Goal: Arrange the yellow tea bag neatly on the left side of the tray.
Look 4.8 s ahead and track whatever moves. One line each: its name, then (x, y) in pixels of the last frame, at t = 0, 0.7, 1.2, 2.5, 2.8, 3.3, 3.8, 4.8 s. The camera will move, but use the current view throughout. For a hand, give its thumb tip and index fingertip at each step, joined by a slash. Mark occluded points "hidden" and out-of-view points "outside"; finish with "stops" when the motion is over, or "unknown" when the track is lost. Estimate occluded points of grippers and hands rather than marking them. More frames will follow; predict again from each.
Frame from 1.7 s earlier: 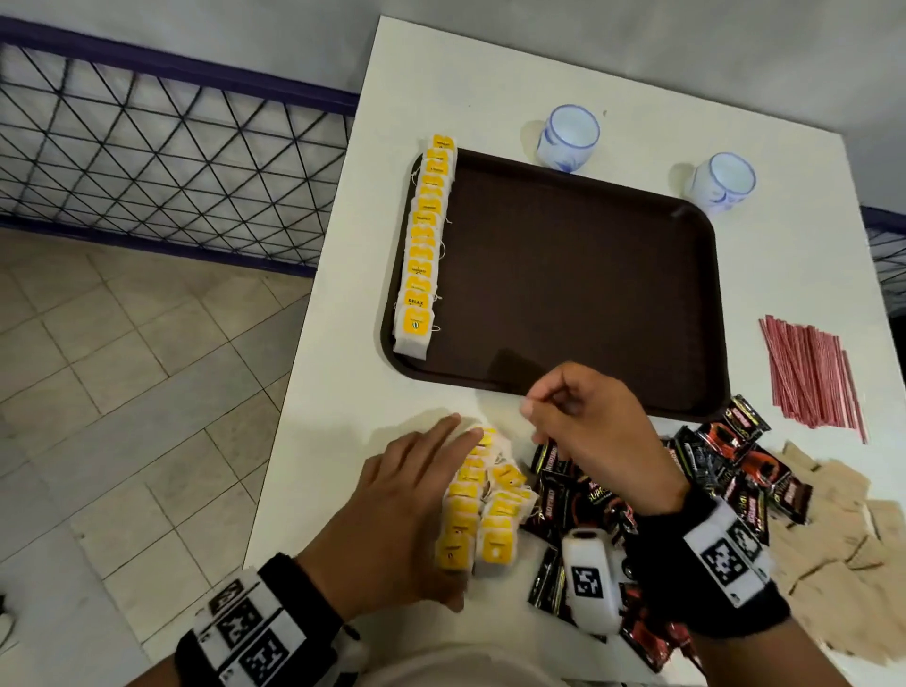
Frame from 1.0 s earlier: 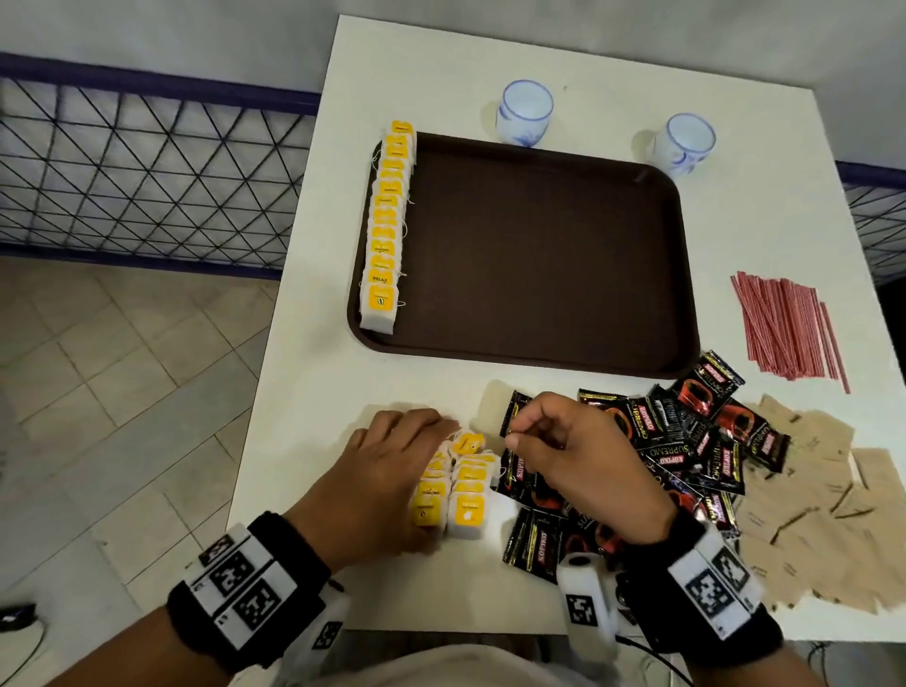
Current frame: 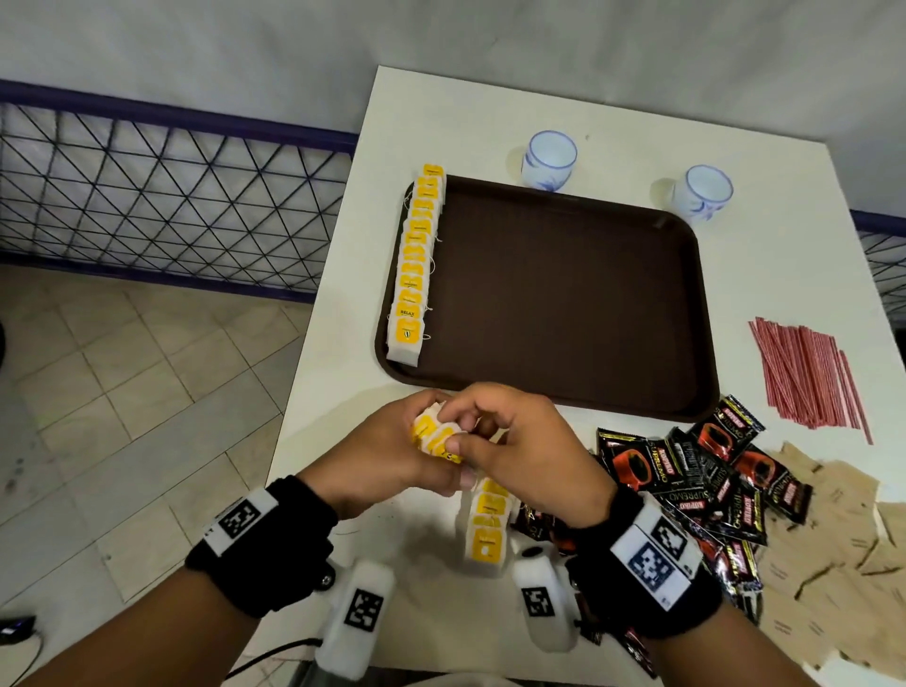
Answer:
bunch of yellow tea bags: (439, 433) (427, 365) (429, 335) (379, 352) (377, 352) (376, 356) (376, 369) (407, 317)
yellow tea bag: hidden (453, 373) (465, 354) (468, 225) (456, 198) (455, 181) (453, 189) (444, 176)
left hand: (469, 487)/(469, 432) (449, 346)/(464, 349) (455, 326)/(460, 323) (401, 355)/(409, 339) (402, 360)/(408, 342) (402, 363)/(407, 345) (404, 377)/(408, 356) (438, 311)/(440, 309)
right hand: (449, 445)/(438, 422) (461, 393)/(455, 360) (466, 354)/(478, 352) (475, 223)/(479, 218) (467, 199)/(467, 192) (465, 181)/(463, 174) (461, 190)/(460, 188) (432, 328)/(421, 301)

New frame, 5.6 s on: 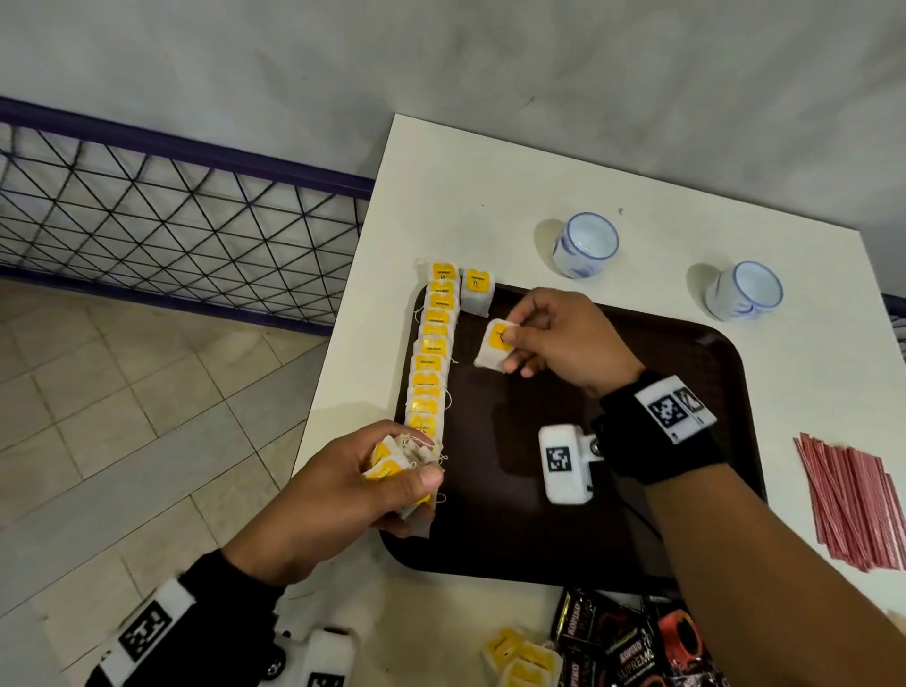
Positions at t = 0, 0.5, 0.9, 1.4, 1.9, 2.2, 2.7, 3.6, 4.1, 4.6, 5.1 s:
bunch of yellow tea bags: (402, 462) (398, 465) (399, 466) (411, 464) (433, 464) (427, 453) (400, 444) (391, 450) (396, 452) (423, 471) (431, 465)
yellow tea bag: (497, 344) (470, 307) (471, 303) (480, 292) stops
yellow tea bag: hidden hidden hidden hidden hidden (475, 473) (519, 393) (473, 318) (473, 316) (479, 311) (479, 311)
left hand: (434, 472)/(434, 449) (434, 484)/(433, 460) (437, 485)/(433, 458) (456, 495)/(444, 453) (486, 504)/(464, 459) (480, 488)/(465, 446) (436, 435)/(438, 428) (430, 455)/(429, 442) (439, 458)/(436, 447) (482, 468)/(468, 469) (449, 438)/(469, 440)
right hand: (507, 333)/(513, 328) (478, 299)/(484, 295) (484, 294)/(488, 289) (446, 425)/(433, 407) (467, 477)/(449, 446) (464, 485)/(467, 476) (528, 392)/(543, 390) (480, 315)/(487, 307) (481, 307)/(494, 303) (444, 496)/(408, 448) (461, 460)/(451, 441)

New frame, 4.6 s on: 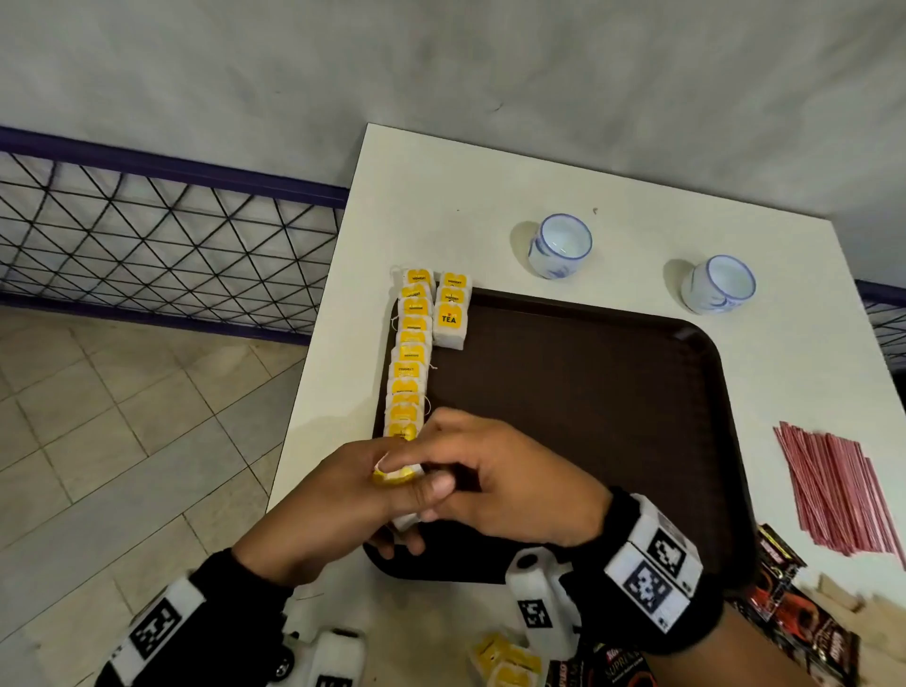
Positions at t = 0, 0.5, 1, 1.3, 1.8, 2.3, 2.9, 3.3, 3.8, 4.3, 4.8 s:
bunch of yellow tea bags: (399, 479) (407, 472) (390, 454) (385, 459) (380, 461) (375, 462) (393, 460) (419, 472) (406, 463) (387, 464) (379, 463)
yellow tea bag: hidden (431, 473) (440, 458) (514, 381) (481, 370) (447, 339) (443, 331) stops
yellow tea bag: hidden hidden hidden hidden hidden hidden hidden (428, 458) (425, 455) (494, 382) (472, 381)
left hand: (457, 473)/(446, 474) (422, 444)/(446, 445) (414, 444)/(427, 437) (403, 449)/(411, 437) (387, 447)/(406, 440) (385, 452)/(401, 441) (426, 455)/(414, 444) (425, 422)/(455, 435) (405, 425)/(434, 430) (381, 429)/(411, 438) (374, 432)/(403, 439)
right hand: (421, 503)/(383, 457) (438, 466)/(427, 448) (461, 449)/(462, 440) (519, 389)/(535, 381) (493, 357)/(499, 353) (458, 328)/(464, 324) (419, 435)/(405, 407) (430, 458)/(405, 425) (443, 448)/(449, 437) (497, 376)/(512, 377) (483, 376)/(483, 371)

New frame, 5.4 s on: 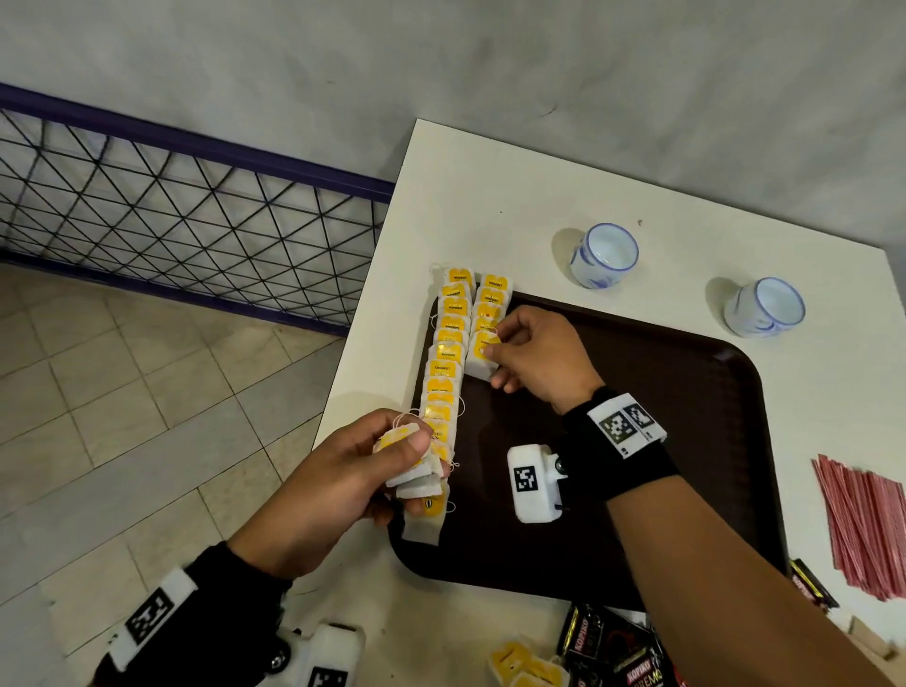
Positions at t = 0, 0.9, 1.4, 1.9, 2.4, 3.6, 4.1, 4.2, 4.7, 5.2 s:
bunch of yellow tea bags: (411, 459) (452, 466) (420, 455) (416, 458) (421, 462) (416, 476) (410, 479) (413, 479) (422, 476) (443, 458)
yellow tea bag: hidden (471, 446) (519, 405) (483, 385) (478, 374) (483, 366) stops
yellow tea bag: hidden hidden (422, 433) (419, 438) (424, 443) (516, 390) (485, 417) (481, 410) (477, 395) (481, 389)
left hand: (422, 430)/(437, 436) (457, 429)/(480, 450) (412, 417)/(446, 430) (409, 421)/(442, 432) (414, 425)/(448, 440) (427, 466)/(446, 448) (418, 470)/(441, 451) (411, 471)/(441, 452) (417, 480)/(440, 426) (453, 477)/(466, 415)
right hand: (487, 350)/(497, 339) (472, 447)/(468, 440) (515, 405)/(533, 409) (487, 377)/(495, 372) (483, 366)/(494, 358) (518, 396)/(524, 392) (491, 402)/(497, 401) (487, 396)/(493, 394) (485, 382)/(497, 375) (452, 467)/(444, 441)

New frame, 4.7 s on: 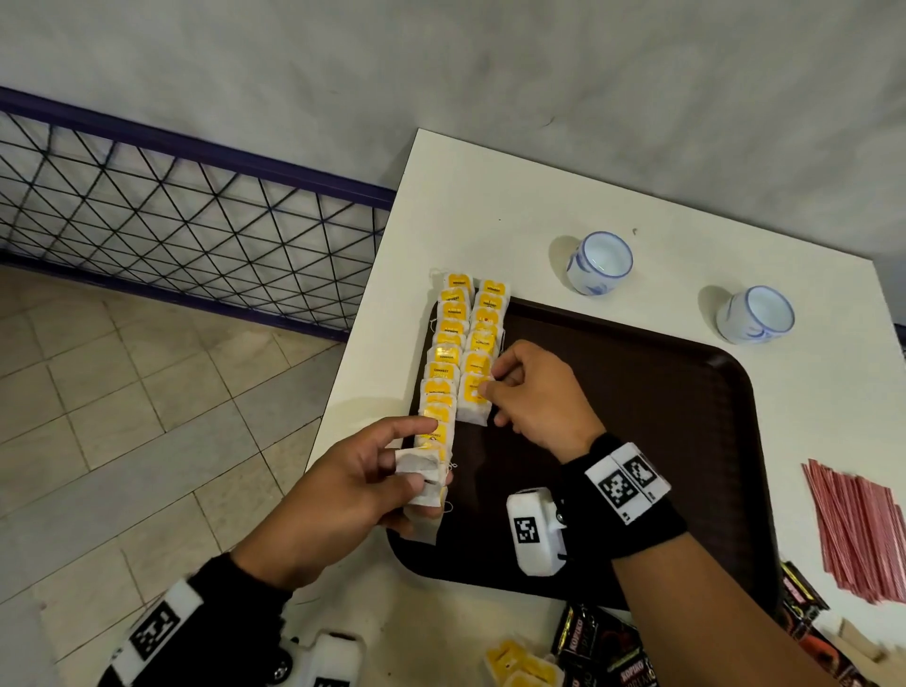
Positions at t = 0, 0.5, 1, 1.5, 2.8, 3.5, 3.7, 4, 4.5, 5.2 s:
bunch of yellow tea bags: (420, 475) (441, 457) (442, 463) (442, 464) (413, 472) (438, 470) (452, 474) (487, 446) (478, 457) (473, 448)
yellow tea bag: hidden hidden (449, 451) (459, 453) (475, 424) (474, 410) stops
left hand: (416, 479)/(438, 426) (450, 476)/(463, 416) (444, 476)/(454, 421) (448, 473)/(455, 416) (420, 481)/(433, 453) (435, 465)/(440, 409) (455, 471)/(457, 424) (441, 484)/(449, 448) (396, 517)/(397, 498) (411, 544)/(396, 528)
right hand: (482, 384)/(494, 378) (450, 465)/(442, 441) (456, 477)/(455, 466) (462, 460)/(467, 436) (486, 415)/(492, 412) (461, 436)/(464, 419) (456, 464)/(458, 456) (499, 437)/(499, 440) (488, 447)/(489, 447) (516, 461)/(528, 455)

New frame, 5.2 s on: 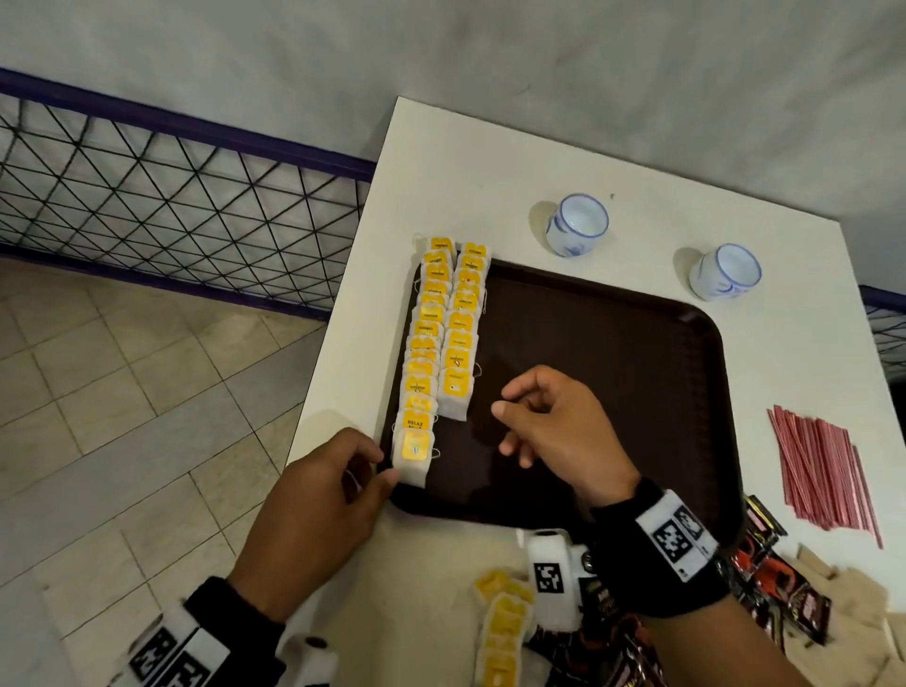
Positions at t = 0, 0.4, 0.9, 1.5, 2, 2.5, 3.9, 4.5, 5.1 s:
bunch of yellow tea bags: (503, 630) (522, 661) (510, 630) (495, 590) (457, 565) (438, 537) (384, 497) (377, 484) (375, 479)
yellow tea bag: hidden hidden hidden hidden hidden (454, 545) (536, 448) (460, 416) (449, 402)
left hand: (401, 482)/(386, 467) outside/(526, 576) (510, 665)/(521, 616) (500, 579)/(513, 558) (452, 506)/(485, 515) (476, 513)/(487, 500) (407, 486)/(399, 482) (402, 479)/(396, 476) (402, 483)/(397, 474)
right hand: (498, 405)/(509, 400) (574, 602)/(582, 599) (589, 622)/(597, 621) (493, 617)/(501, 601) (468, 547)/(455, 515) (469, 523)/(479, 524) (537, 449)/(546, 457) (461, 416)/(468, 412) (449, 400)/(463, 394)

